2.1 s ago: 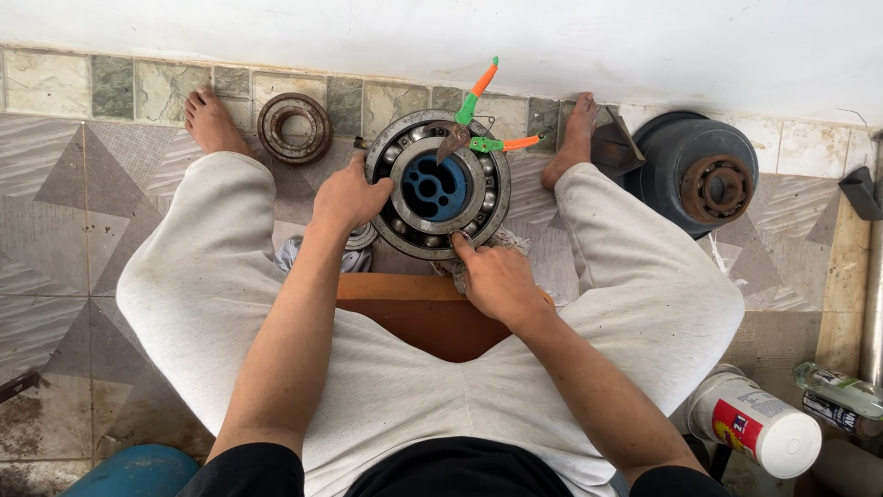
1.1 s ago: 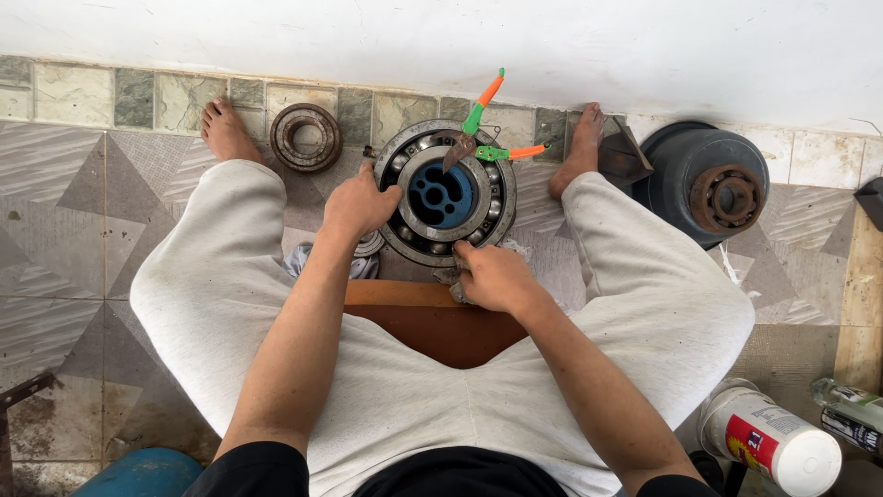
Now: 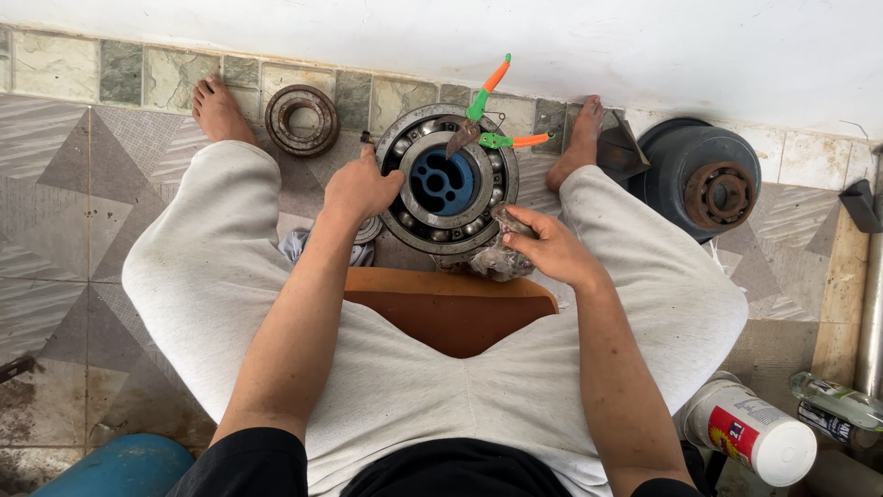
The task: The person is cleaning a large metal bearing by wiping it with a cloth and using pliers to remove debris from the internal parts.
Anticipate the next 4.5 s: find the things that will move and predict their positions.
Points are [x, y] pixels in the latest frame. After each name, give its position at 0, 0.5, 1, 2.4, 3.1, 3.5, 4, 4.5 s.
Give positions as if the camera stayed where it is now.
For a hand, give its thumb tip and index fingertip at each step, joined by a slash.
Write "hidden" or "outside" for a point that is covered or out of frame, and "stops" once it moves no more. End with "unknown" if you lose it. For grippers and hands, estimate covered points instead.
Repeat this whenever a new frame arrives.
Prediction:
dirty gray patterned cloth: [499, 254] [491, 255] [465, 266] [465, 264] [493, 250] [482, 257] [490, 257] [477, 262]
right hand: [507, 236]/[504, 210] [469, 275]/[461, 235] [475, 270]/[458, 230] [461, 269]/[460, 238] [501, 240]/[491, 214] [503, 231]/[494, 214] [496, 242]/[492, 213] [489, 247]/[494, 209]

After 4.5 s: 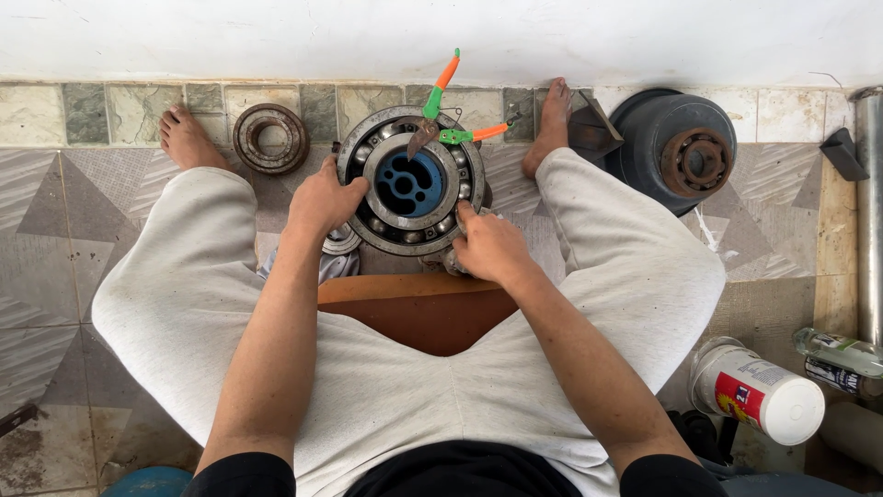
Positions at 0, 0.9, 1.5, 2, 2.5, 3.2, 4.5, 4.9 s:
dirty gray patterned cloth: [453, 258] [473, 242] [441, 263] [469, 251] [467, 249] [470, 247] [449, 246] [447, 244]
right hand: [462, 242]/[464, 204] [434, 276]/[431, 231] [438, 271]/[426, 230] [417, 282]/[423, 236] [415, 284]/[420, 235] [419, 279]/[419, 232] [430, 272]/[431, 232] [420, 260]/[425, 243]

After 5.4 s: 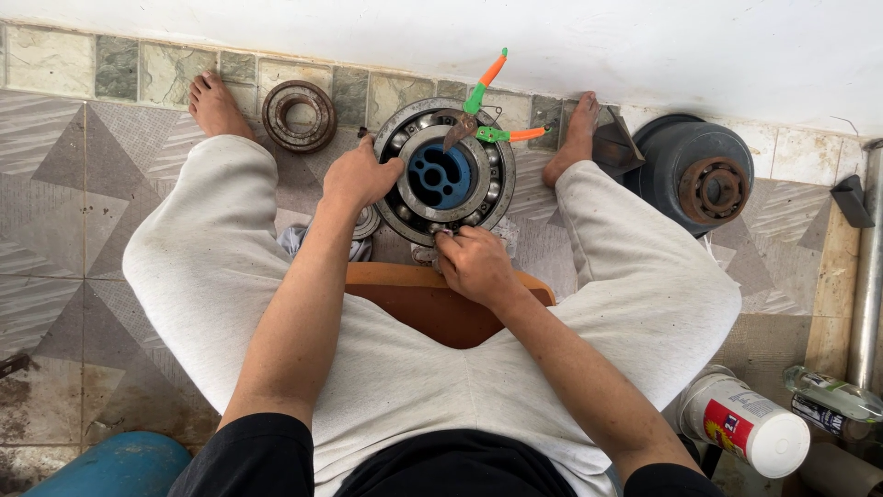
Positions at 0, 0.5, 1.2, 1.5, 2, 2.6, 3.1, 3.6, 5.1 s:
dirty gray patterned cloth: [470, 240] [443, 249] [455, 246] [447, 247] [446, 247] [452, 247] [448, 248] [444, 240] [462, 248]
right hand: [442, 252]/[438, 238] [440, 232]/[433, 221] [452, 237]/[446, 234] [440, 239]/[438, 235] [443, 232]/[439, 231] [453, 237]/[450, 234] [445, 238]/[443, 235] [434, 241]/[429, 233] [468, 234]/[464, 230]

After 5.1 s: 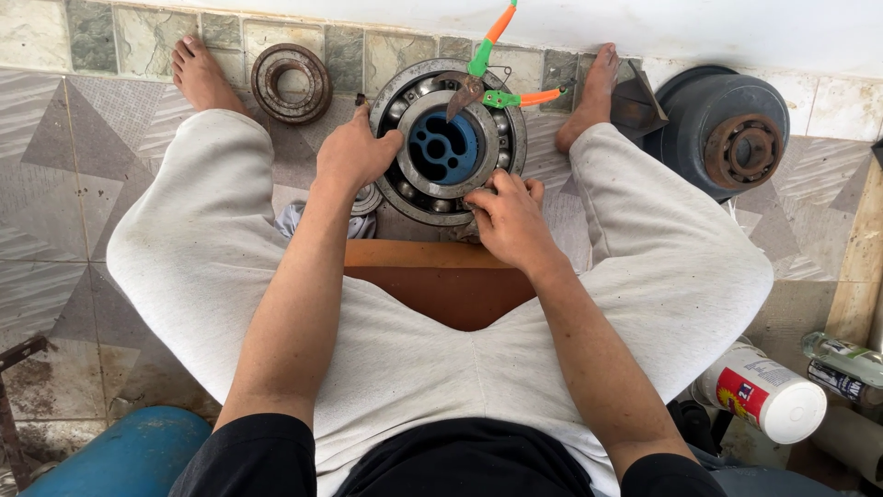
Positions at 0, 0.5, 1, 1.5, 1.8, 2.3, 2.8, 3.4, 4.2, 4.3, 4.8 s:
dirty gray patterned cloth: [469, 226] [456, 228] [468, 227] [473, 225] [466, 227] [457, 231] [494, 221] [469, 206] [491, 220] [486, 222] [474, 212]
left hand: [392, 135]/[364, 112] [393, 133]/[365, 112] [392, 131]/[364, 111] [393, 131]/[365, 111] [393, 133]/[364, 112] [394, 130]/[365, 109] [488, 205]/[495, 167] [465, 165]/[467, 177] [486, 204]/[489, 208] [468, 199]/[468, 188] [387, 146]/[356, 120]
right hand: [475, 211]/[471, 207] [466, 221]/[461, 214] [480, 216]/[471, 212] [488, 207]/[480, 207] [482, 214]/[473, 209] [466, 240]/[462, 203] [516, 200]/[516, 168] [504, 189]/[512, 185] [509, 198]/[506, 168] [506, 194]/[508, 164] [468, 248]/[463, 211]

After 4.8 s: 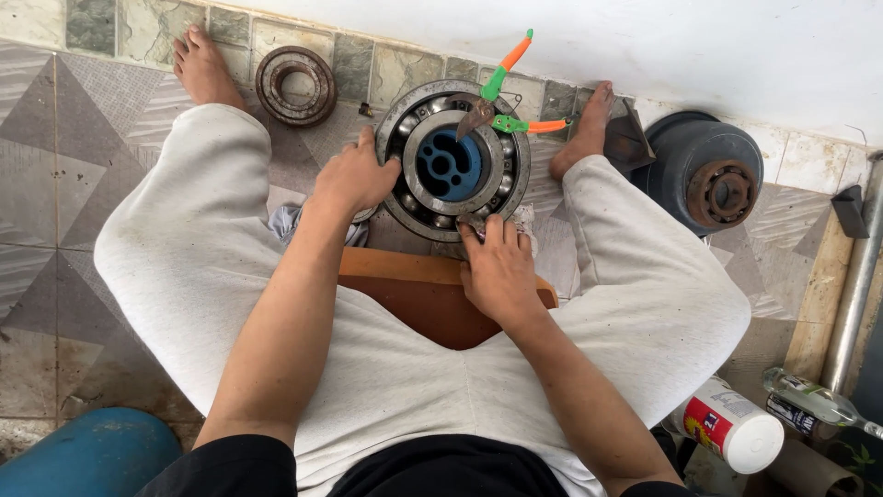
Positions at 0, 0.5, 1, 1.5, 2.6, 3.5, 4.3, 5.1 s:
right hand: [467, 267]/[464, 230] [463, 266]/[462, 235] [467, 263]/[462, 236] [465, 254]/[460, 236] [461, 266]/[468, 232] [460, 265]/[464, 233] [438, 276]/[450, 236] [470, 254]/[465, 233]

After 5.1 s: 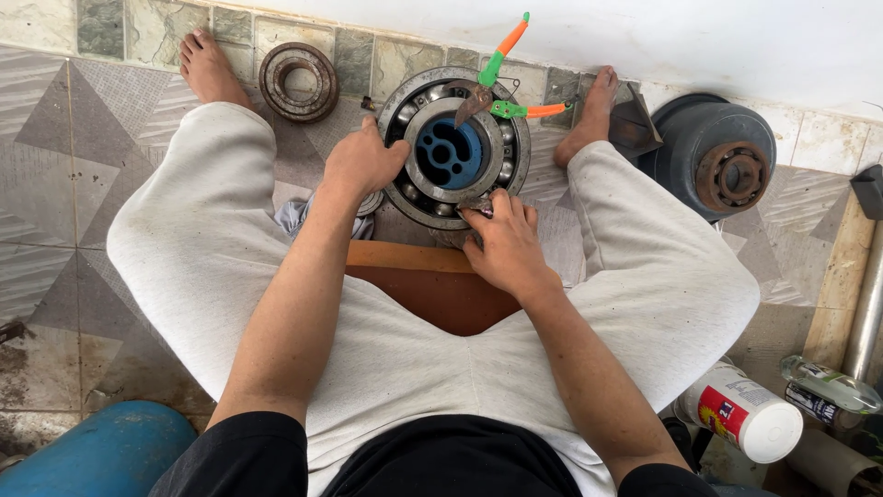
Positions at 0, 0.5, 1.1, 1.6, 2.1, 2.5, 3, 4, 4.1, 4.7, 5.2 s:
dirty gray patterned cloth: [473, 218] [477, 216] [499, 225] [503, 220] [467, 222] [462, 225] [457, 227] [457, 231] [458, 230] [434, 227] [441, 222]
left hand: [398, 144]/[367, 122] [404, 143]/[368, 121] [398, 144]/[365, 122] [397, 146]/[366, 124] [398, 142]/[366, 122] [401, 142]/[366, 121] [407, 125]/[367, 120] stops
right hand: [470, 239]/[466, 219] [454, 253]/[457, 217] [444, 245]/[459, 210] [450, 237]/[458, 214] [460, 241]/[466, 211] [463, 236]/[464, 212] [462, 241]/[458, 217] [458, 233]/[457, 235] [458, 233]/[458, 233] [436, 238]/[428, 220] [443, 240]/[438, 219]

